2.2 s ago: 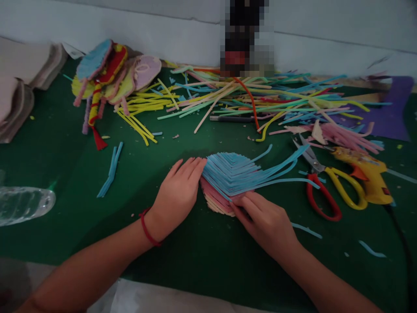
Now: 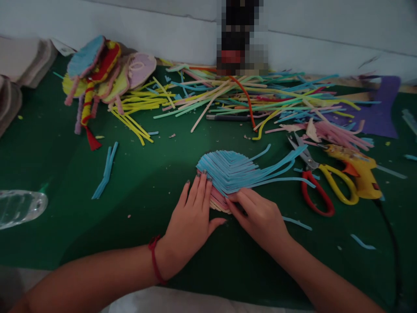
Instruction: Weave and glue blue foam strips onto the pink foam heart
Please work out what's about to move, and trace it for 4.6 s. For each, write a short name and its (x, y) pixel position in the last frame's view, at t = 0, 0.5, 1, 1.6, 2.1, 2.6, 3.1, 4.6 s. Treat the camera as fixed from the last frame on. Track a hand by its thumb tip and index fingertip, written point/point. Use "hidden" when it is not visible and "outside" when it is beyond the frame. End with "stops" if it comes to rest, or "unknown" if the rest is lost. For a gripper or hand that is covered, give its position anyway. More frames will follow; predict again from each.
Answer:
bent blue strip: (225, 197) (226, 195) (228, 195) (227, 193) (227, 192) (222, 188) (227, 193) (230, 193)
left hand: (224, 217)/(210, 182) (223, 218)/(218, 184) (223, 219)/(219, 184) (223, 218)/(223, 187) (222, 218)/(223, 187) (221, 217)/(220, 187) (220, 215)/(223, 187) (217, 220)/(230, 195)
right hand: (232, 199)/(231, 206) (234, 198)/(233, 205) (237, 198)/(236, 203) (237, 198)/(232, 196) (240, 198)/(230, 196) (233, 194)/(231, 197) (264, 198)/(245, 192) (269, 196)/(257, 187)

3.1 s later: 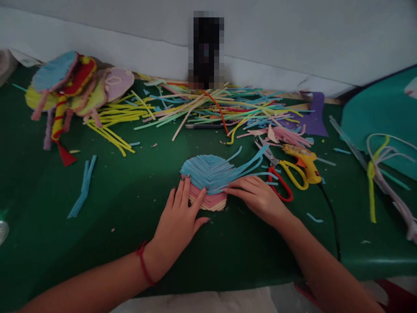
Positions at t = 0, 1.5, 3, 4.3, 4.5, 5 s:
yellow hot glue gun: (306, 160) (306, 160) (322, 142) (248, 183) stops
left hand: (205, 215)/(206, 189) (203, 220)/(212, 195) (190, 206)/(211, 190) (204, 193)/(208, 197) (204, 197)/(207, 196) (202, 198)/(203, 193)
right hand: (238, 193)/(224, 191) (243, 191)/(233, 184) (310, 160)/(321, 151) (248, 196)/(256, 186) stops

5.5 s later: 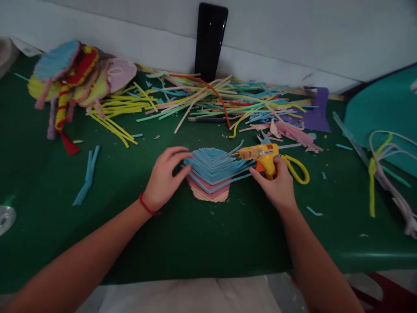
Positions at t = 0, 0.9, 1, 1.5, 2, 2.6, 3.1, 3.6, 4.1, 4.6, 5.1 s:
yellow hot glue gun: (264, 156) (257, 164) (254, 167) (253, 175) (248, 182) (247, 183) (244, 182) (251, 186) (260, 185) (257, 185) (266, 183)
left hand: (190, 165)/(192, 157) (182, 161)/(183, 153) (187, 167)/(191, 153) (207, 211)/(215, 189) (206, 215)/(214, 194) unknown
right hand: (250, 170)/(265, 163) (239, 176)/(259, 168) (240, 180)/(258, 171) (248, 189)/(258, 177) (247, 195)/(254, 182) (247, 196)/(253, 182) (245, 195)/(249, 181) (250, 200)/(257, 185) (258, 200)/(265, 186) (256, 199)/(263, 186) (262, 198)/(271, 185)

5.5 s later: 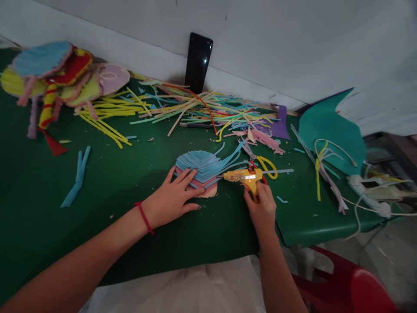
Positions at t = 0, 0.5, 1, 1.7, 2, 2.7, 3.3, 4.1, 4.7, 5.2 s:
yellow hot glue gun: (249, 177) (271, 172) (275, 167) (282, 161) stops
left hand: (200, 206)/(205, 191) (200, 205)/(206, 191) (191, 179)/(191, 180) (184, 173)/(182, 176) (185, 173)/(183, 175) (196, 191)/(201, 177) (205, 217)/(206, 186) stops
right hand: (246, 190)/(252, 179) (262, 181)/(272, 176) unknown

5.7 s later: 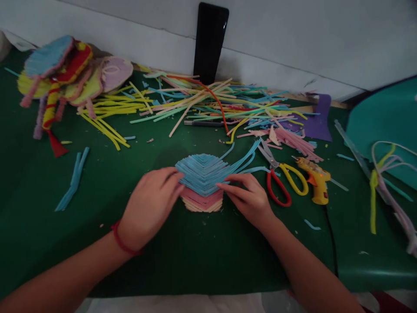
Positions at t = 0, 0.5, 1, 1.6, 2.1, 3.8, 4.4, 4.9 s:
pink heart covered with blue strips: (203, 181) (203, 181) (203, 181) (203, 181) (203, 181) (198, 183) (192, 175) (192, 175)
yellow hot glue gun: (317, 177) (317, 177) (317, 177) (317, 177) (317, 177) (319, 170) (265, 160) (251, 165)
left hand: (181, 188)/(184, 179) (172, 175)/(171, 176) (173, 173)/(173, 167) (206, 224)/(198, 190) (205, 222)/(197, 190) (195, 216)/(194, 217) (225, 198)/(221, 197) (225, 194)/(216, 198)
right hand: (228, 190)/(215, 185) (205, 207)/(194, 196) (212, 202)/(201, 186) (204, 217)/(201, 182) (204, 216)/(203, 181) (320, 171)/(318, 176) (259, 168)/(270, 163) (239, 179)/(255, 166)

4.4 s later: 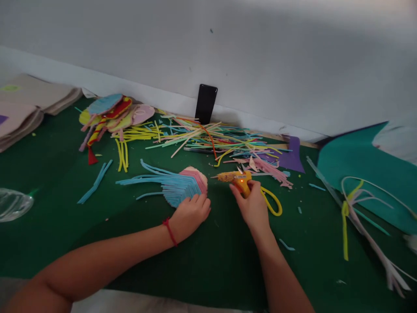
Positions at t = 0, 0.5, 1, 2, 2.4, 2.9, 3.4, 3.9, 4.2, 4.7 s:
yellow hot glue gun: (239, 179) (230, 183) (223, 182) (221, 181) (221, 182) (222, 184) (224, 186) (226, 188) (227, 188) (230, 190)
left hand: (208, 208)/(206, 207) (207, 202)/(201, 206) (206, 198)/(199, 204) (207, 196)/(199, 202) (207, 197)/(199, 203) (207, 198)/(198, 204) (207, 200)/(199, 203) (208, 207)/(201, 210) (202, 209)/(200, 214) (200, 217)/(206, 208)
right hand: (234, 185)/(246, 183) (220, 194)/(235, 185) (219, 193)/(229, 185) (220, 193)/(226, 186) (222, 194)/(227, 187) (224, 196)/(228, 189) (227, 199)/(230, 192) (229, 202)/(232, 195) (230, 202)/(233, 195) (233, 205)/(235, 198)

